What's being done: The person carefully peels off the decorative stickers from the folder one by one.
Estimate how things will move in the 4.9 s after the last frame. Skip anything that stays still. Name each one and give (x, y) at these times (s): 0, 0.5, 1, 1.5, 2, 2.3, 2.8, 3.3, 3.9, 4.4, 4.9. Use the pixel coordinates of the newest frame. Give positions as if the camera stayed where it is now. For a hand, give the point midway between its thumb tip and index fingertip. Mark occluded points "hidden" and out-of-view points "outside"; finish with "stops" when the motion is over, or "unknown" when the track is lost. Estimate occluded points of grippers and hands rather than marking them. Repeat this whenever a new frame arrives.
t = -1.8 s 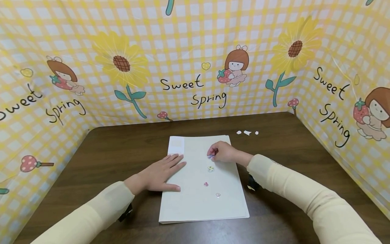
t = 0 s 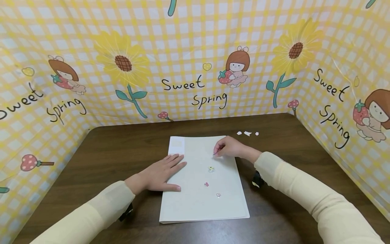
pale purple sticker: (214, 157) (219, 152) (225, 145) (232, 138) (245, 132) (251, 130) (261, 129) (267, 130) (264, 132) stops
right hand: (208, 154) (213, 151) (218, 145) (226, 140) (239, 134) (245, 132) (255, 131) (261, 132) (258, 133) stops

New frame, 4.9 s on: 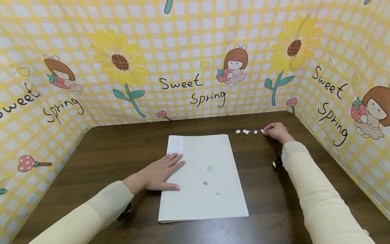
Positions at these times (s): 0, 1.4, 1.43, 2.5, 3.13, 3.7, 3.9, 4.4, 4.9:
right hand: (256, 132) (251, 129) (250, 130) (218, 146) (206, 160) (203, 168) stops

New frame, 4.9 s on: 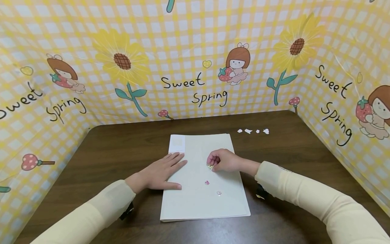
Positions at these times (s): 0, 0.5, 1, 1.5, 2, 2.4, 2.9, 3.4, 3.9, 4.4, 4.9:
green and white sticker: (211, 167) (210, 167) (211, 168) (214, 163) (223, 150) (232, 140) (247, 130) (260, 127) (272, 124) (275, 128) (274, 131)
right hand: (204, 167) (204, 167) (205, 167) (209, 161) (218, 149) (226, 141) (241, 132) (254, 128) (265, 126) (267, 128) (267, 132)

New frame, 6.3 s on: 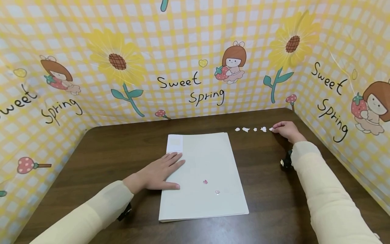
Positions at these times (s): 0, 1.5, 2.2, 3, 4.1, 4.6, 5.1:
right hand: (265, 129) (230, 136) (215, 154) (208, 183) (209, 192) stops

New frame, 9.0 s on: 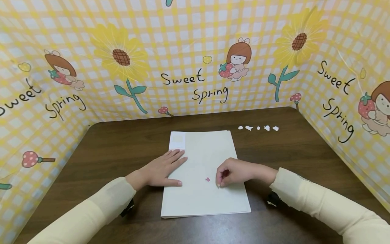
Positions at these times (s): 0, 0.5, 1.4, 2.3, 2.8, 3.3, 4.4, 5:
small round pale sticker: (218, 186) (222, 172) (240, 137) (242, 137) (242, 137) (241, 136) hidden (241, 136)
right hand: (214, 184) (217, 170) (233, 137) (235, 136) (234, 135) (234, 136) (226, 141) (210, 157)

